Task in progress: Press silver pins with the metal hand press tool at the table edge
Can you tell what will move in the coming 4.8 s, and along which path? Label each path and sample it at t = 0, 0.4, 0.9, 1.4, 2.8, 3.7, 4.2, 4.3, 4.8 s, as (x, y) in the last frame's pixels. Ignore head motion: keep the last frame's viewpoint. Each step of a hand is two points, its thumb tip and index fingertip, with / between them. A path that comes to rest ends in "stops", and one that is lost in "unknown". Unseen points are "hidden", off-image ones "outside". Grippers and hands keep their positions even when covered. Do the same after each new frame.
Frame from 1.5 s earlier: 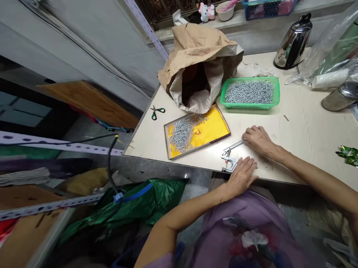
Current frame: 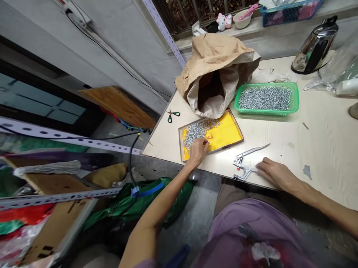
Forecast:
metal hand press pliers: (245, 164) (245, 163) (246, 164) (246, 164) (246, 165) (256, 163) (252, 161) (251, 160) (243, 165)
small silver pin: (206, 141) (230, 164) (236, 169) (237, 169) (236, 169) hidden hidden hidden hidden
left hand: (206, 143)/(208, 144) (230, 163)/(228, 166) (237, 171)/(234, 175) (240, 173)/(233, 175) (242, 174)/(235, 176) (258, 171)/(257, 161) (258, 167)/(259, 158) (259, 169)/(262, 159) (273, 188)/(270, 171)
right hand: (258, 169)/(259, 171) (260, 171)/(260, 176) (261, 168)/(258, 173) (260, 169)/(257, 173) (258, 170)/(256, 152) (266, 170)/(263, 162) (264, 167)/(261, 157) (264, 168)/(262, 154) (242, 159)/(241, 160)

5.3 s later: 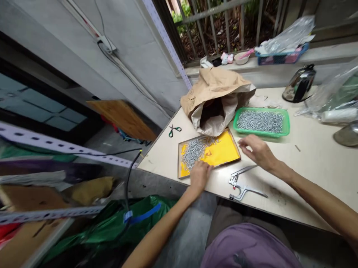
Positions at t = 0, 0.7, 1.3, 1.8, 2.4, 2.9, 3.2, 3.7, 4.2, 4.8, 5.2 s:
metal hand press pliers: (241, 185) (241, 182) (242, 183) (242, 184) (242, 183) (242, 183) (244, 183) (247, 181) (245, 178) (241, 180) (240, 179)
small silver pin: hidden (221, 168) (234, 188) (233, 189) (232, 189) (232, 189) hidden hidden hidden hidden hidden
left hand: (211, 167)/(209, 171) (218, 169)/(219, 171) (232, 190)/(231, 193) (231, 192)/(230, 195) (231, 193)/(230, 195) (231, 192)/(231, 194) (240, 189)/(238, 182) (256, 192)/(259, 177) (259, 179)/(253, 180) (269, 204)/(268, 188) (243, 209)/(246, 204)
right hand: (241, 144)/(236, 146) (254, 191)/(254, 191) (254, 191)/(254, 192) (255, 191)/(252, 192) (252, 194)/(251, 187) (254, 191)/(251, 170) (256, 190)/(250, 175) (261, 191)/(258, 178) (259, 178)/(260, 182) (255, 159)/(254, 159) (231, 187)/(233, 189)

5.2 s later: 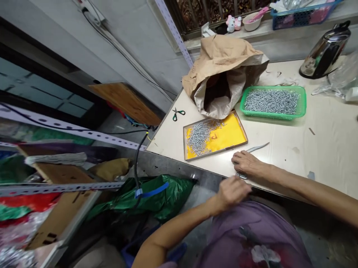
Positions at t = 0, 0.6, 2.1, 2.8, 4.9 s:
left hand: (248, 189)/(250, 185) (208, 138)/(207, 142) (240, 172)/(235, 176) (238, 173)/(235, 177) (264, 175)/(268, 170)
right hand: (236, 169)/(238, 171) (266, 103)/(264, 97) (258, 170)/(257, 169) (258, 171)/(257, 155) (254, 144)/(254, 142)

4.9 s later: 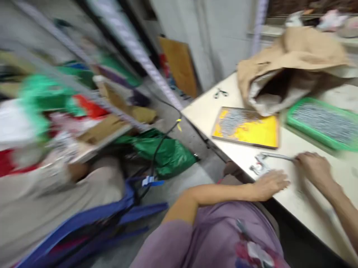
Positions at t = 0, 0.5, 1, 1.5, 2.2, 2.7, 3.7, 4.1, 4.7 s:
metal hand press pliers: (265, 164) (272, 163) (273, 163) (273, 163) (275, 164) (274, 167) (269, 169) stops
small silver pin: hidden hidden hidden (247, 131) (259, 159) (259, 165) (256, 170) stops
left hand: (285, 189)/(290, 187) (244, 156)/(247, 155) (238, 140)/(237, 141) (250, 130)/(245, 130) (259, 158)/(256, 159) (258, 166)/(255, 167) (258, 174)/(250, 173) stops
right hand: (287, 157)/(288, 155) (258, 166)/(259, 170) (335, 121)/(328, 118) (272, 136)/(266, 143) (273, 169)/(272, 170) (284, 184)/(278, 183) (277, 186)/(284, 167) (277, 186)/(285, 165) (279, 185)/(285, 170)

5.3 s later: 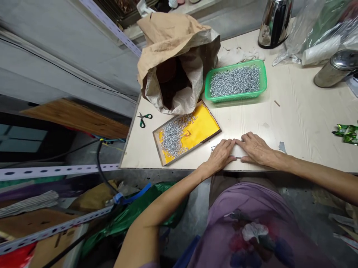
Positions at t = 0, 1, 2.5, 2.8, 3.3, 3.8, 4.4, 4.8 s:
small silver pin: hidden hidden hidden hidden (194, 146) (217, 159) stops
left hand: (237, 156)/(238, 142) (246, 163)/(246, 151) (181, 144)/(183, 145) (179, 142)/(181, 140) (194, 146)/(192, 148) (217, 160)/(216, 163) (219, 163)/(217, 166) (219, 163)/(216, 166)
right hand: (241, 157)/(237, 143) (234, 128)/(234, 129) (230, 134)/(227, 133) (235, 156)/(233, 154) (236, 153)/(236, 156) (238, 154)/(237, 157) (238, 156)/(235, 156) (237, 158)/(229, 135)

